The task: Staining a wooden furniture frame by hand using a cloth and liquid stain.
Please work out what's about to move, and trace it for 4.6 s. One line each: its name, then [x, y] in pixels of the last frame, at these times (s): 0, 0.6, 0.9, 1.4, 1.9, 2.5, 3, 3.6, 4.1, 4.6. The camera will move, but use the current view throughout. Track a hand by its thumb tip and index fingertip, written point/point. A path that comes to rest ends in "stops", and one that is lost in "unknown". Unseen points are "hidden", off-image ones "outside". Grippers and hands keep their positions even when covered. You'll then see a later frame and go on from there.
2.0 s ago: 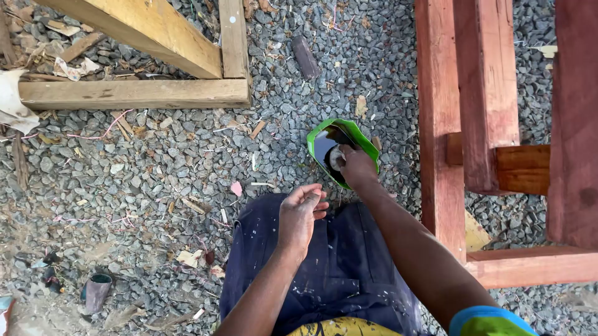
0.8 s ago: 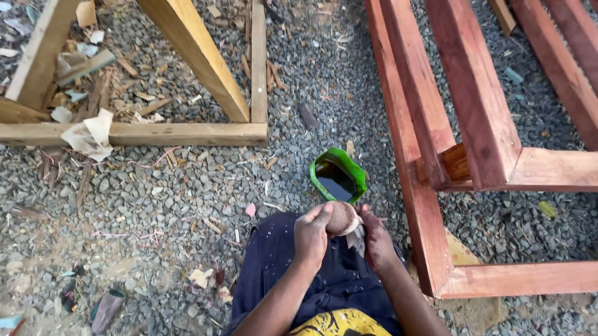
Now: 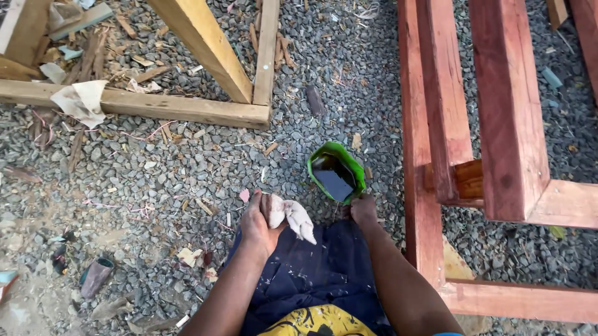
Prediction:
green plastic stain container: [336, 174] [275, 186] [226, 211] [199, 227] [199, 220] [204, 227] [197, 231] [190, 226] [186, 218] [184, 211]
stained white cloth pad: [288, 216] [222, 264] [195, 298] [194, 306] [187, 309] [157, 324] [156, 316] [176, 309] [198, 297] [192, 286]
left hand: [259, 183]/[268, 195] [224, 212]/[228, 217] [186, 258]/[197, 260] [181, 283]/[177, 283] [168, 275]/[177, 274] [140, 283]/[153, 278] [129, 277]/[147, 274] [141, 277]/[161, 268] [167, 257]/[185, 250] [158, 254]/[164, 248]
right hand: [354, 190]/[351, 193] [312, 179]/[312, 182] [257, 199]/[260, 205] [210, 217]/[211, 212] [197, 216]/[215, 192] [228, 218]/[215, 217] [221, 245]/[214, 219] [218, 245]/[214, 216] [215, 246]/[208, 219] [212, 234]/[205, 214]

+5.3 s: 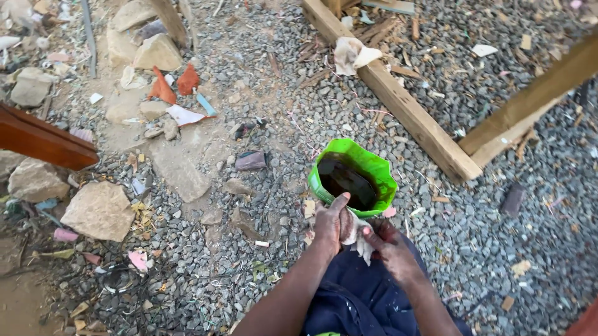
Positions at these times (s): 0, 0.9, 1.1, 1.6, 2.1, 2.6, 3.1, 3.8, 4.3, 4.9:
green plastic stain container: [352, 177] [294, 128] [289, 124] stops
stained white cloth pad: [356, 231] [352, 188] [354, 187] [410, 213] [444, 253] [371, 217] [308, 207] [474, 228] outside hidden
left hand: [346, 195]/[336, 196] [294, 140]/[294, 144] [280, 139]/[292, 135] [409, 187]/[417, 197] [433, 229]/[441, 230] [364, 196]/[371, 194] [291, 200]/[294, 189] [517, 260]/[482, 150] outside unknown
right hand: [364, 229]/[358, 216] [346, 186]/[358, 185] [353, 188]/[360, 188] [421, 217]/[429, 212] [454, 265]/[457, 259] [355, 220]/[362, 210] [316, 189]/[312, 206] [569, 187]/[581, 183] outside unknown

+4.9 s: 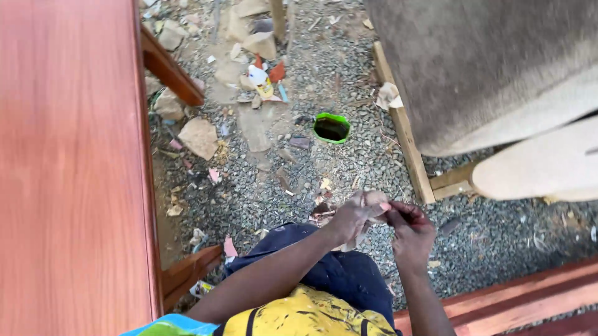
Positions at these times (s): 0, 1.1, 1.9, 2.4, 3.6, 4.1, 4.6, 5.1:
stained white cloth pad: [373, 207] [298, 120] [278, 105] [286, 98] [314, 114] [319, 127] stops
white plastic bottle with yellow label: [261, 82] [261, 82] [262, 77] [263, 79] [302, 116] [306, 133] stops
small white bottle cap: [252, 69] [252, 69] hidden hidden [299, 103] hidden hidden hidden
left hand: [393, 205]/[387, 201] [285, 109]/[298, 110] [256, 77]/[261, 68] [265, 80]/[263, 70] [302, 88]/[298, 83] [297, 111]/[305, 110] [300, 112]/[307, 110] [301, 108]/[296, 111]
right hand: [383, 207]/[388, 202] [288, 124]/[297, 115] [276, 104]/[293, 97] [284, 102]/[290, 97] [289, 126]/[304, 118] [298, 140]/[311, 131] [300, 146]/[311, 137] [295, 144]/[308, 135]

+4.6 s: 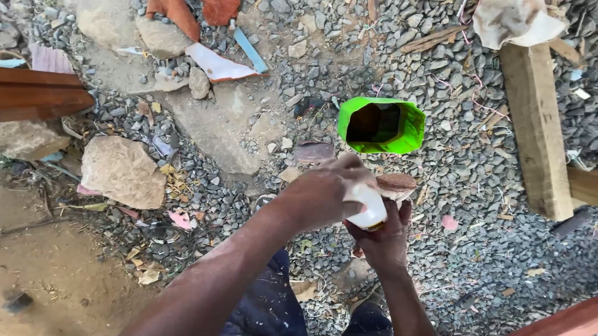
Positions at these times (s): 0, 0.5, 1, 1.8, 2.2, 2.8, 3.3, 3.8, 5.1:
stained white cloth pad: [396, 186] [388, 187] [388, 184] [394, 186] [394, 186] [399, 185] [400, 185] [412, 191] [379, 185]
white plastic bottle with yellow label: [366, 207] [357, 208] [357, 203] [364, 192] [372, 193] [377, 191] [375, 193] [404, 208] [377, 217]
small white bottle cap: hidden hidden hidden [349, 152] [366, 159] [371, 153] [375, 148] hidden hidden
left hand: [361, 209]/[376, 188] [354, 182]/[338, 182] [335, 189]/[358, 183] [343, 183]/[355, 177] [351, 183]/[353, 179] [333, 187]/[354, 177] [350, 165]/[354, 167] [361, 192]/[371, 194] [351, 188]/[350, 183]
right hand: [354, 234]/[371, 205] [341, 232]/[366, 204] [341, 230]/[367, 202] [348, 226]/[372, 203] [347, 221]/[375, 206] [357, 220]/[381, 207] [357, 225]/[384, 208] [373, 250]/[393, 209] [344, 239]/[361, 203]

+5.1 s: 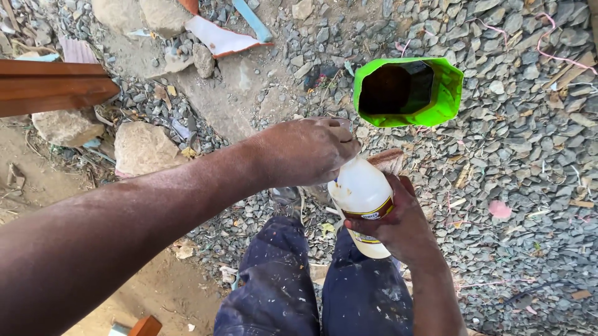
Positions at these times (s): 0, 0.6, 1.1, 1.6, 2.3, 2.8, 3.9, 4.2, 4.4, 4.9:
stained white cloth pad: [387, 161] [403, 158] [414, 155] [425, 149] [453, 157] [453, 156] [446, 143] [449, 146] [454, 155] [456, 160]
white plastic bottle with yellow label: [364, 202] [375, 194] [381, 183] [388, 173] [406, 172] [407, 172] [401, 157] [404, 155] [410, 164] [411, 169]
small white bottle cap: hidden hidden [370, 138] [369, 109] [362, 128] [363, 129] [392, 110] [381, 108] [372, 99] [364, 113]
left hand: [345, 165]/[347, 158] [346, 152]/[364, 140] [365, 139]/[379, 129] [367, 117]/[372, 107] [369, 130]/[365, 127] [371, 135]/[368, 127] [400, 123]/[396, 103] [384, 115]/[385, 93] [376, 108]/[373, 88] [370, 119]/[365, 103]
right hand: [341, 226]/[365, 183] [350, 217]/[379, 178] [354, 208]/[389, 177] [360, 195]/[398, 165] [379, 177]/[420, 157] [380, 177]/[423, 157] [372, 177]/[417, 153] [380, 175]/[422, 153] [381, 175]/[426, 157] [386, 180]/[427, 160]

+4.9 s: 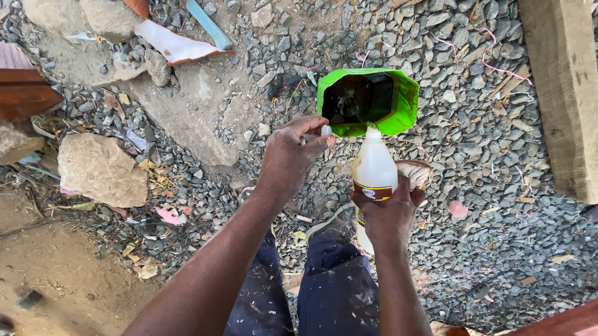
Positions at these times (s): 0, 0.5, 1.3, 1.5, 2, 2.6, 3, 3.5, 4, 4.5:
stained white cloth pad: [415, 174] [420, 168] [401, 158] [398, 159] [391, 160] [381, 158] [369, 157] [393, 155] [384, 154] [378, 154]
white plastic bottle with yellow label: [375, 183] [378, 179] [362, 169] [361, 171] [356, 177] [346, 176] [335, 181] [356, 170] [348, 170] [342, 171]
small white bottle cap: [326, 131] [340, 137] [353, 132] [352, 136] [344, 144] [326, 146] [334, 143] [345, 138] [332, 137] [329, 143]
left hand: [332, 138]/[327, 121] [345, 149]/[341, 131] [353, 139]/[357, 122] [353, 142]/[358, 127] [344, 152]/[349, 141] [339, 110]/[340, 112] [332, 140]/[320, 157] [340, 144]/[351, 127] [336, 141]/[334, 134] [335, 133]/[321, 136]
right hand: [351, 195]/[389, 174] [350, 187]/[394, 169] [338, 195]/[373, 172] [337, 196]/[373, 172] [338, 202]/[369, 177] [333, 208]/[365, 177] [327, 207]/[348, 175] [338, 198]/[371, 170] [339, 198]/[364, 168] [336, 197]/[355, 170]

